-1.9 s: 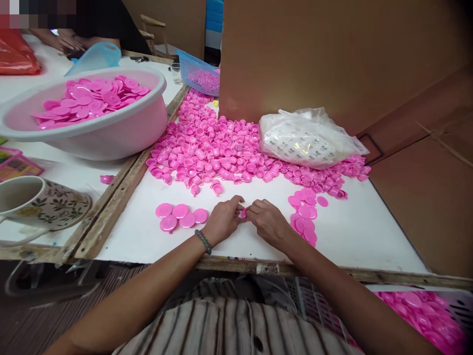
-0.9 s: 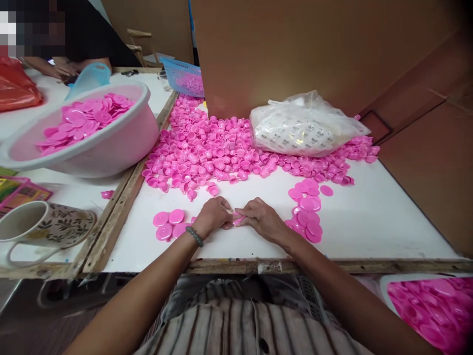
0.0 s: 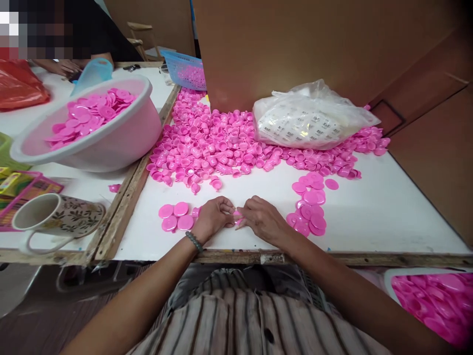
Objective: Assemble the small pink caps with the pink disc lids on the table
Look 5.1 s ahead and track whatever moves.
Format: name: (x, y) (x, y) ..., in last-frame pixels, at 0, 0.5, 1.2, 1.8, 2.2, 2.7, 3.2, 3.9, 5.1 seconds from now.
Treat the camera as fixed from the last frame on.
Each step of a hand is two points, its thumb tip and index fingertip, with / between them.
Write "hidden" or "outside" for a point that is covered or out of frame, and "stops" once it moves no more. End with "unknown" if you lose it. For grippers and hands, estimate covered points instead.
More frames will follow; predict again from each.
pink disc lid: (239, 217) (241, 223) (243, 228) (192, 210) stops
pink disc lid: hidden hidden hidden (249, 208) (244, 208) (238, 208) (235, 209) (238, 219) (242, 218)
small pink cap: hidden hidden hidden (240, 180) (260, 193) (239, 204) (235, 206) hidden hidden
left hand: (243, 220)/(235, 210) (244, 225)/(240, 216) (243, 232)/(248, 223) (228, 213)/(228, 205) (245, 210)/(245, 205) (239, 211)/(238, 200) (237, 213)/(239, 197) (235, 214)/(234, 207) (242, 222)/(234, 210)
right hand: (242, 218)/(243, 221) (242, 229)/(240, 226) (284, 219)/(276, 212) (237, 184)/(239, 188) (262, 193)/(261, 199) (246, 206)/(243, 214) (245, 208)/(241, 215) (236, 224)/(238, 220) (237, 228)/(244, 219)

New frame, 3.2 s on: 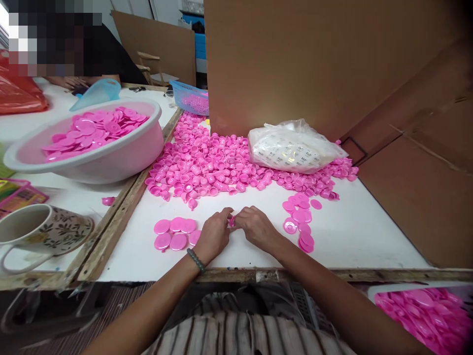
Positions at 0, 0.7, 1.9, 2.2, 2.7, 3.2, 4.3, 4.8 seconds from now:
pink disc lid: (231, 224) (235, 233) (240, 235) (238, 239) (227, 236) (208, 233) (194, 230) (194, 230)
pink disc lid: (248, 214) (248, 214) (248, 214) (248, 214) (248, 214) (229, 210) (234, 216) (235, 216)
small pink cap: hidden hidden hidden hidden hidden hidden (249, 198) (242, 211)
left hand: (233, 228)/(236, 213) (232, 229)/(231, 222) (238, 237)/(231, 225) (238, 238)/(230, 228) (228, 235)/(226, 232) (221, 237)/(217, 235) (236, 221)/(234, 215) (237, 221)/(235, 206)
right hand: (241, 223)/(237, 230) (232, 239)/(235, 235) (234, 243)/(240, 234) (238, 240)/(239, 242) (249, 216)/(248, 215) (235, 211)/(233, 216) (248, 200)/(244, 191) (245, 214)/(242, 219)

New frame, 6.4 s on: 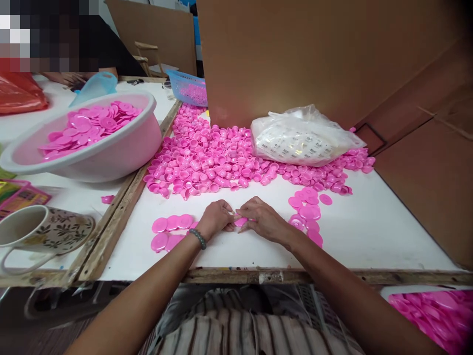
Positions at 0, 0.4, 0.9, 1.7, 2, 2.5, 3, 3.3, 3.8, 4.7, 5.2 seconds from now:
pink disc lid: (241, 221) (238, 220) (241, 219) (217, 218) (214, 218) (210, 217) stops
pink disc lid: (254, 226) (254, 226) (253, 221) (251, 214) (248, 211) (249, 210) (246, 209) (243, 210) (252, 209) (255, 212) (258, 216)
small pink cap: hidden hidden hidden hidden hidden (246, 180) (251, 204) (245, 207) hidden hidden hidden
left hand: (243, 218)/(232, 212) (242, 211)/(232, 213) (241, 219)/(232, 217) (219, 221)/(218, 218) (232, 219)/(232, 214) (247, 215)/(246, 209) (247, 213)/(246, 198) (245, 213)/(244, 197) (247, 211)/(245, 197) (253, 210)/(242, 205) (253, 213)/(243, 206)
right hand: (240, 228)/(238, 222) (237, 228)/(244, 219) (243, 224)/(241, 219) (251, 212)/(256, 216) (257, 213)/(255, 221) (250, 182)/(246, 182) (254, 203)/(256, 210) (258, 209)/(252, 216) (255, 202)/(251, 198) (249, 216)/(245, 210) (249, 224)/(247, 212)

